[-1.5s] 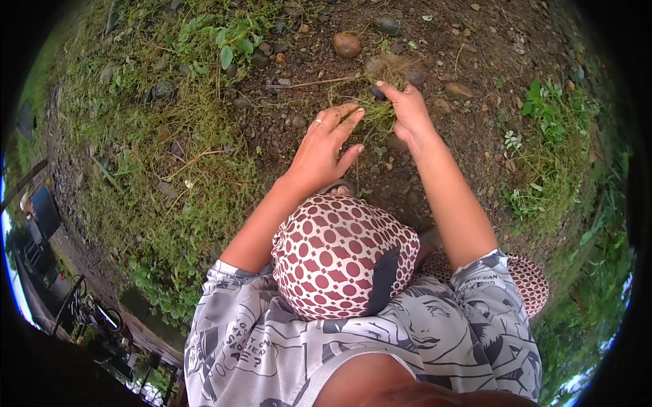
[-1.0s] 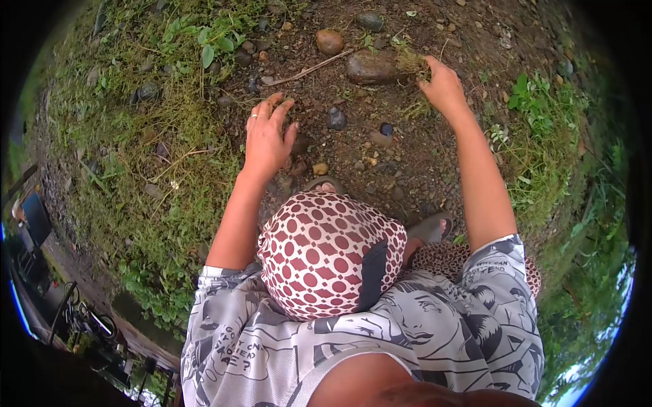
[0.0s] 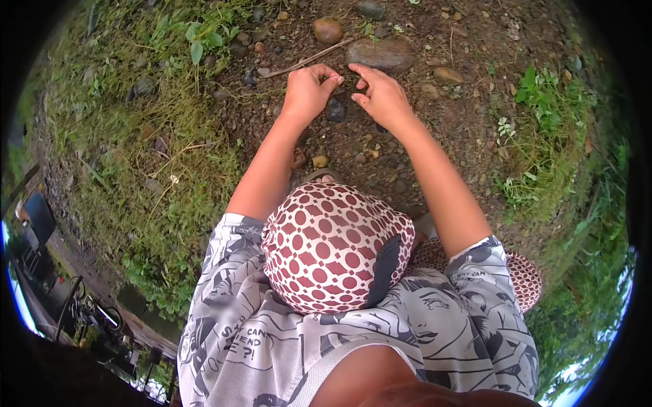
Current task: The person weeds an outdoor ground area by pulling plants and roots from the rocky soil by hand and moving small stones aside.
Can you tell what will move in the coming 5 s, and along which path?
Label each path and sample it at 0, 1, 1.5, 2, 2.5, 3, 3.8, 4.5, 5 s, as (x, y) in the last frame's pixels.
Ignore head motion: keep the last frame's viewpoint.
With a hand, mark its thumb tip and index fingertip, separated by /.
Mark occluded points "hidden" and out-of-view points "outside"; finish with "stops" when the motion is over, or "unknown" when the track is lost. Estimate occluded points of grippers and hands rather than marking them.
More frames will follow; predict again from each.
left hand: (339, 81)/(332, 79) (311, 140)/(308, 136) (283, 184)/(280, 180) (263, 155)/(256, 137) (247, 142)/(243, 139) (285, 67)/(284, 62) (287, 70)/(290, 66) (323, 24)/(325, 19) (296, 8)/outside
right hand: (357, 97)/(353, 73) (341, 128)/(349, 125) (315, 110)/(313, 108) (332, 89)/(337, 83) (319, 115)/(308, 94) (309, 119)/(297, 95) (304, 135)/(297, 119) (327, 106)/(330, 93) (397, 91)/(400, 79)

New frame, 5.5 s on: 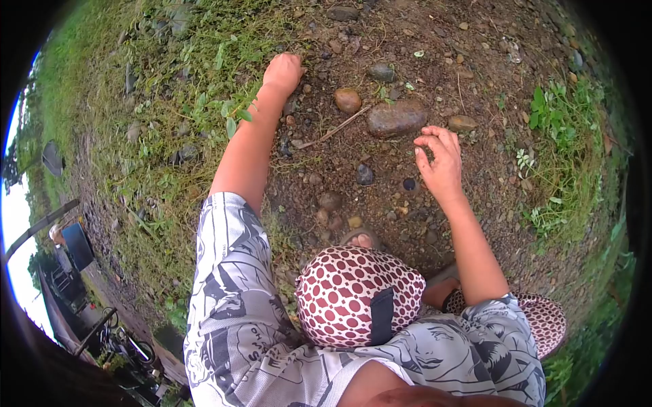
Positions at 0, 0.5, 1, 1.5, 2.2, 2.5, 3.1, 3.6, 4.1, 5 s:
thin yellowish weed stem: hidden hidden hidden hidden (311, 114) (331, 180) (326, 172) (321, 167) (324, 168) (306, 185)
left hand: (303, 69)/(294, 66) (296, 62)/(292, 64) (256, 65)/(252, 67) (303, 100)/(303, 93) (300, 128)/(297, 126) (311, 204)/(308, 201) (318, 195)/(314, 191) (314, 190)/(310, 187) (318, 191)/(312, 186) (300, 208)/(296, 204)
right hand: (421, 152)/(421, 142) (422, 145)/(420, 136) (416, 138)/(413, 129) (396, 141)/(393, 131) (360, 64)/(358, 49) (351, 49)/(353, 46) (377, 88)/(371, 81) (331, 88)/(322, 78) (316, 101)/(313, 87) (348, 122)/(335, 121)

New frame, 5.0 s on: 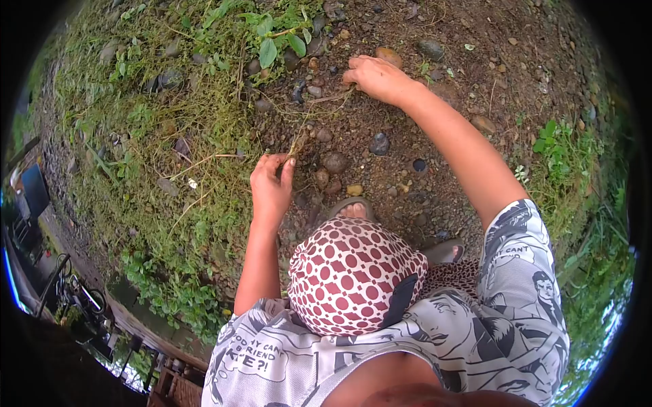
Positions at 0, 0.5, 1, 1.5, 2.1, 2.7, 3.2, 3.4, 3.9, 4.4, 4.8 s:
thin yellowish weed stem: (301, 136) (352, 101) hidden hidden hidden hidden hidden hidden hidden hidden hidden
small thin green sprig: (346, 96) (421, 91) hidden hidden hidden hidden hidden hidden hidden hidden hidden
left hand: (289, 161)/(284, 156) (339, 125)/(333, 119) (477, 174)/(494, 148) (292, 184)/(290, 177) (309, 160)/(307, 152) (305, 180)/(305, 169) (224, 167)/(211, 154) (248, 173)/(244, 163) (274, 181)/(261, 182) (251, 180)/(247, 184) (287, 187)/(281, 195)
right hand: (360, 82)/(346, 77) (434, 93)/(433, 86) (586, 231)/(598, 216) (470, 147)/(473, 139) (454, 185)/(458, 182) (553, 181)/(565, 176) (517, 152)/(524, 132) (510, 148)/(514, 128) (464, 155)/(464, 137) (455, 163)/(453, 147) (434, 160)/(428, 144)

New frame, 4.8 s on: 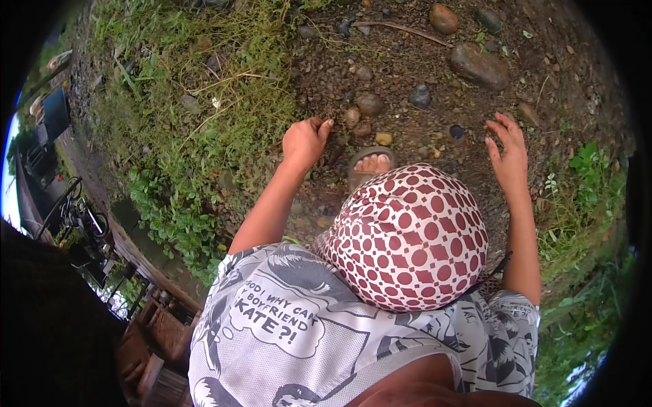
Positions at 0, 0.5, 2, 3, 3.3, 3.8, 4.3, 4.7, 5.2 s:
left hand: (331, 122)/(320, 129) (342, 113)/(339, 126) (332, 78)/(327, 76) (288, 18)/(283, 14) (246, 11)/(241, 11) (296, 44)/(293, 30) (291, 38)/(287, 39) (294, 43)/(290, 45) (309, 72)/(305, 69)
right hand: (493, 140)/(492, 122) (465, 130)/(463, 114) (461, 142)/(463, 125) (463, 135)/(464, 119) (467, 132)/(468, 116) (456, 136)/(457, 119) (457, 139)/(459, 125) unknown

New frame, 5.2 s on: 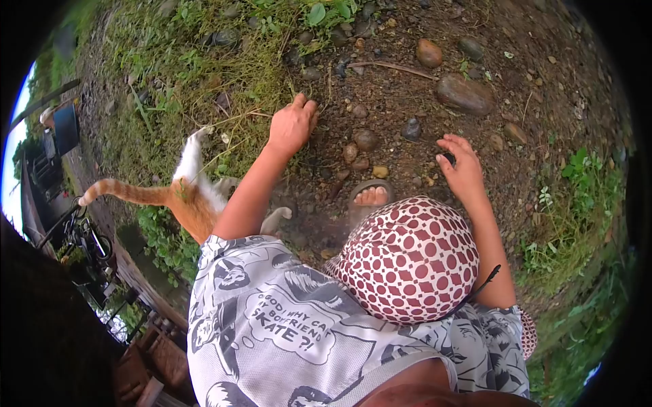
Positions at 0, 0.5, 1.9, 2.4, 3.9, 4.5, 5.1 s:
left hand: (312, 112)/(308, 109) (296, 79)/(293, 74) (276, 75)/(277, 71) (245, 78)/(241, 71) (267, 69)/(268, 68) (261, 95)/(262, 93) (270, 102)/(273, 90)
right hand: (442, 158)/(442, 142) (447, 165)/(449, 150) (447, 164)/(448, 149) (455, 158)/(458, 145) (460, 162)/(461, 149) (450, 154)/(449, 142) (365, 84)/(349, 75)

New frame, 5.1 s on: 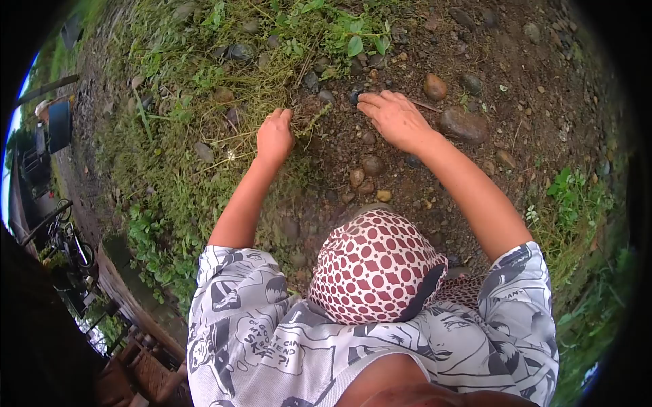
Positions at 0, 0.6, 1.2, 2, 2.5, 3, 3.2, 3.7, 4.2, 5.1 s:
broad-leaved green weed: (362, 39) (362, 39) (362, 39) (342, 5) (335, 11) (318, 8) outside (372, 73) hidden hidden
left hand: (283, 124)/(287, 112) (291, 105)/(293, 61) (282, 142)/(260, 123) (278, 144)/(259, 124) (279, 143)/(257, 124) (277, 142)/(258, 125) (277, 139)/(257, 124) (276, 139)/(255, 124) (275, 137)/(255, 123) (283, 126)/(257, 110)
right hand: (378, 115)/(363, 105) (333, 69)/(329, 63) (332, 65)/(315, 59) (337, 43)/(347, 40) (339, 47)/(345, 50) (326, 50)/(336, 46) (327, 11)/(339, 7) (404, 140)/(406, 122) (341, 55)/(342, 45) (350, 29)/(351, 16)

